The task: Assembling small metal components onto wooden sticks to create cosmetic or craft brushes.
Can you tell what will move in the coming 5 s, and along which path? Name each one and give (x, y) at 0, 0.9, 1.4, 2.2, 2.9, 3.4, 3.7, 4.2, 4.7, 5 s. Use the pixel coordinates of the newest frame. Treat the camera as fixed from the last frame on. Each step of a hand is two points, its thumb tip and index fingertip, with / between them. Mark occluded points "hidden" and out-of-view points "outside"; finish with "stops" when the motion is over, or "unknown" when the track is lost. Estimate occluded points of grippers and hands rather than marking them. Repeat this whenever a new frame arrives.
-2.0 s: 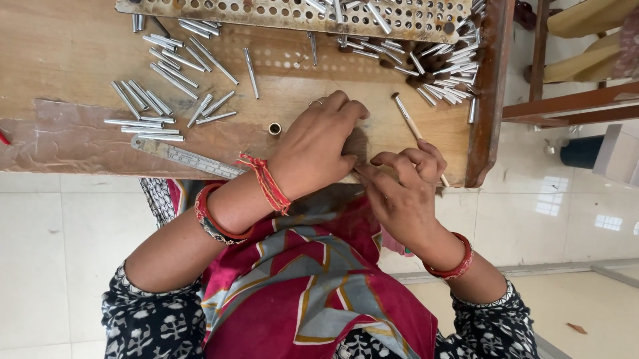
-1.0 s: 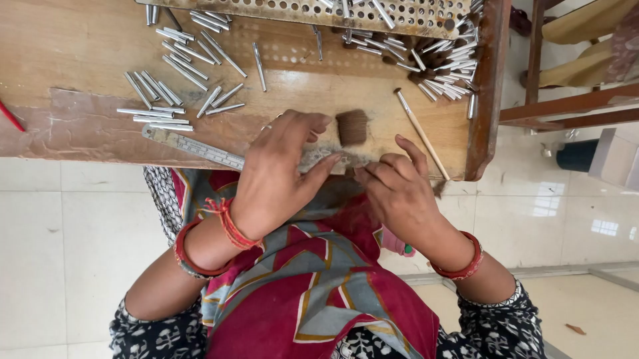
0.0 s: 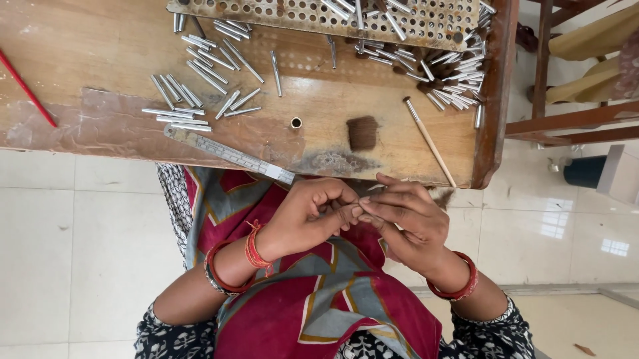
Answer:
small brass cup mould: (297, 123) (351, 181) (349, 191) (355, 179) (354, 176) (353, 175) (354, 173) (353, 177) (354, 172) (354, 172)
small tuft of brown bristles: (357, 204) (363, 184) (353, 188) (355, 179) (354, 176) (353, 175) (354, 172) (359, 174) (356, 205) (355, 207)
left hand: (357, 210)/(357, 213) (337, 189)/(343, 168) (336, 198)/(342, 182) (341, 199)/(342, 159) (352, 193)/(342, 168) (346, 184)/(343, 171) (342, 185)/(343, 169) (347, 196)/(339, 174) (346, 209)/(356, 212) (346, 210)/(349, 211)
right hand: (366, 216)/(364, 203) (375, 187)/(372, 178) (363, 197)/(359, 180) (356, 190)/(358, 173) (361, 185)/(357, 166) (361, 186)/(354, 165) (354, 187)/(353, 159) (367, 179)/(364, 170) (366, 209)/(363, 203) (370, 211)/(365, 202)

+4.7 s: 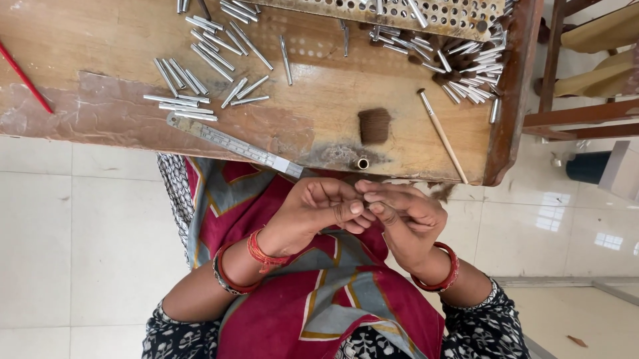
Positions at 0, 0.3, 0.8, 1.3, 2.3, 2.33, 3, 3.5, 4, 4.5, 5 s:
small tuft of brown bristles: (364, 200) (363, 202) (357, 210) (352, 216) (362, 191) (363, 193) (371, 206) (365, 197) (374, 198) (375, 203) (377, 192)
silver metal ferrule: hidden hidden hidden hidden (336, 180) (344, 187) (359, 200) (352, 190) (353, 192) (359, 197) (359, 190)
left hand: (355, 204)/(364, 207) (354, 204)/(357, 206) (350, 213)/(349, 214) (342, 217)/(343, 216) (328, 182)/(333, 174) (335, 187)/(340, 179) (349, 196)/(351, 191) (343, 188)/(341, 183) (345, 194)/(342, 184) (349, 195)/(348, 188) (347, 193)/(343, 184)
right hand: (375, 205)/(372, 198) (379, 206)/(375, 198) (362, 226)/(358, 201) (366, 219)/(357, 210) (382, 201)/(379, 192) (381, 202)/(379, 194) (375, 206)/(377, 197) (370, 199)/(366, 183) (368, 217)/(380, 172) (380, 208)/(377, 190) (366, 216)/(379, 185)

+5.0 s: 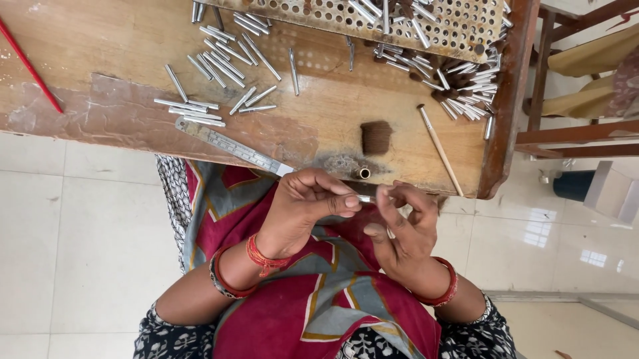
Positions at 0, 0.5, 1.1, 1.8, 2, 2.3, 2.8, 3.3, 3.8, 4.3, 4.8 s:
wooden-handled brush: (441, 150) (441, 150) (407, 208) (398, 209) (438, 173) (448, 146) stops
silver metal ferrule: (358, 198) (358, 191) (342, 158) (351, 167) (344, 151) (365, 181) (363, 190) (367, 195) (371, 189) (351, 188) (357, 204)
left hand: (346, 201)/(342, 192) (351, 198)/(353, 183) (337, 161)/(338, 154) (347, 171)/(343, 161) (344, 166)/(344, 151) (362, 193)/(361, 178) (362, 202)/(361, 188) (362, 206)/(364, 192) (351, 222)/(355, 210) (350, 202)/(351, 187) (354, 216)/(353, 204)
right hand: (364, 223)/(378, 193) (371, 201)/(380, 186) (396, 196)/(398, 184) (388, 200)/(388, 185) (423, 170)/(425, 156) (395, 180)/(399, 163) (373, 191)/(372, 184) (377, 194)/(378, 188) (372, 200)/(373, 192) (367, 203)/(367, 194) (366, 198)/(362, 194)

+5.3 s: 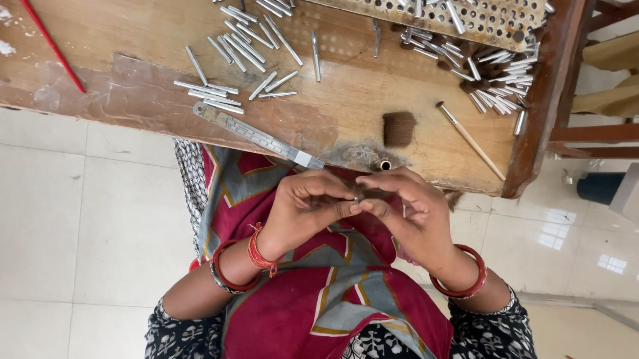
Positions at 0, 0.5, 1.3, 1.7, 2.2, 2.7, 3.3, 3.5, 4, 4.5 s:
small tuft of brown bristles: hidden (326, 183) (317, 174) (437, 112) (459, 126) stops
silver metal ferrule: (356, 198) (335, 189) (326, 180) (449, 120) (462, 106) stops
small tuft of brown bristles: hidden hidden hidden hidden hidden hidden hidden hidden (398, 161) (387, 183)
left hand: (353, 209)/(351, 200) (313, 178)/(315, 171) (294, 161)/(293, 147) (374, 135)/(374, 120) (399, 129)/(404, 120) (402, 135)/(413, 107) (395, 142)/(409, 108) (396, 134)/(410, 100) (386, 136)/(385, 104) (375, 196)/(377, 178)
right hand: (368, 206)/(366, 191) (339, 200)/(337, 186) (336, 193)/(329, 180) (445, 141)/(449, 127) (429, 173)/(407, 157) (417, 171)/(405, 156) (409, 165)/(403, 155) (408, 170)/(403, 162) (407, 177)/(400, 162) (395, 194)/(396, 186)

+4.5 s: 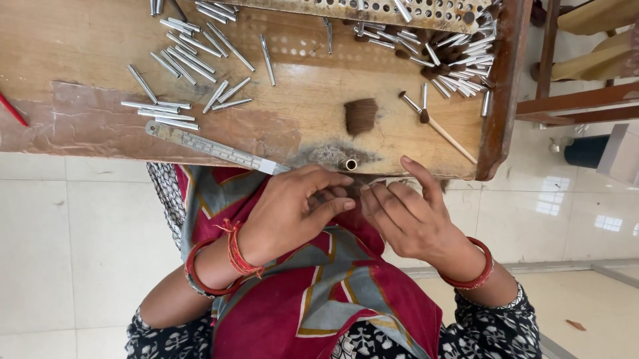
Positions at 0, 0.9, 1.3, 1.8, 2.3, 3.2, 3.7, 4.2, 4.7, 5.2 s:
small brass cup mould: (351, 165) (351, 165) (360, 172) (360, 172) (360, 174) (355, 168) (352, 168) (357, 172) (357, 162) (357, 162)
small tuft of brown bristles: (358, 186) (370, 186) (366, 171) (360, 172) (360, 174) (355, 168) (352, 168) (358, 169) (362, 188) (361, 194)
left hand: (345, 202)/(346, 183) (338, 191)/(337, 183) (347, 178)/(357, 158) (345, 179)/(352, 148) (339, 186)/(344, 132) (348, 179)/(340, 162) (342, 182)/(340, 165) (345, 190)/(338, 178) (347, 185)/(362, 193) (353, 196)/(358, 198)
right hand: (368, 196)/(367, 189) (380, 193)/(378, 185) (372, 175)/(372, 165) (363, 188)/(370, 157) (356, 184)/(359, 163) (359, 176)/(357, 157) (359, 178)/(356, 155) (364, 169)/(364, 157) (376, 189)/(373, 181) (374, 199)/(372, 189)

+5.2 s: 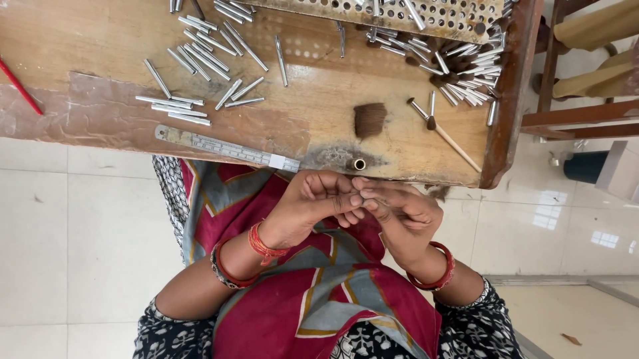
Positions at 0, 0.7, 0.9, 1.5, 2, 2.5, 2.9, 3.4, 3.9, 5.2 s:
small tuft of brown bristles: (361, 197) (357, 210) (353, 210) (352, 198) (353, 197) (356, 199) (357, 202) (358, 198) (358, 205) (357, 208)
silver metal ferrule: (229, 94) (229, 94) (229, 94) (241, 107) (250, 117) (251, 122) stops
silver metal ferrule: (248, 89) (248, 89) (248, 89) (248, 89) (248, 89) (248, 89) (248, 89) (242, 77) stops
silver metal ferrule: (244, 102) (244, 102) (244, 102) (244, 102) (244, 102) (244, 102) (244, 102) (244, 94) (337, 196) (338, 200)
left hand: (353, 198)/(358, 201) (352, 212)/(351, 213) (347, 214)/(349, 216) (227, 114)/(221, 109) (241, 128)/(242, 116) (233, 130)/(236, 119) (226, 114)/(227, 103) (247, 105)/(237, 96) (336, 196)/(333, 188) (335, 199)/(334, 192)
right hand: (374, 202)/(372, 193) (363, 220)/(360, 199) (367, 218)/(358, 205) (370, 205)/(364, 193) (368, 203)/(364, 193) (371, 205)/(368, 195) (375, 206)/(371, 195) (377, 202)/(372, 191) (369, 210)/(371, 201) (360, 211)/(356, 192)

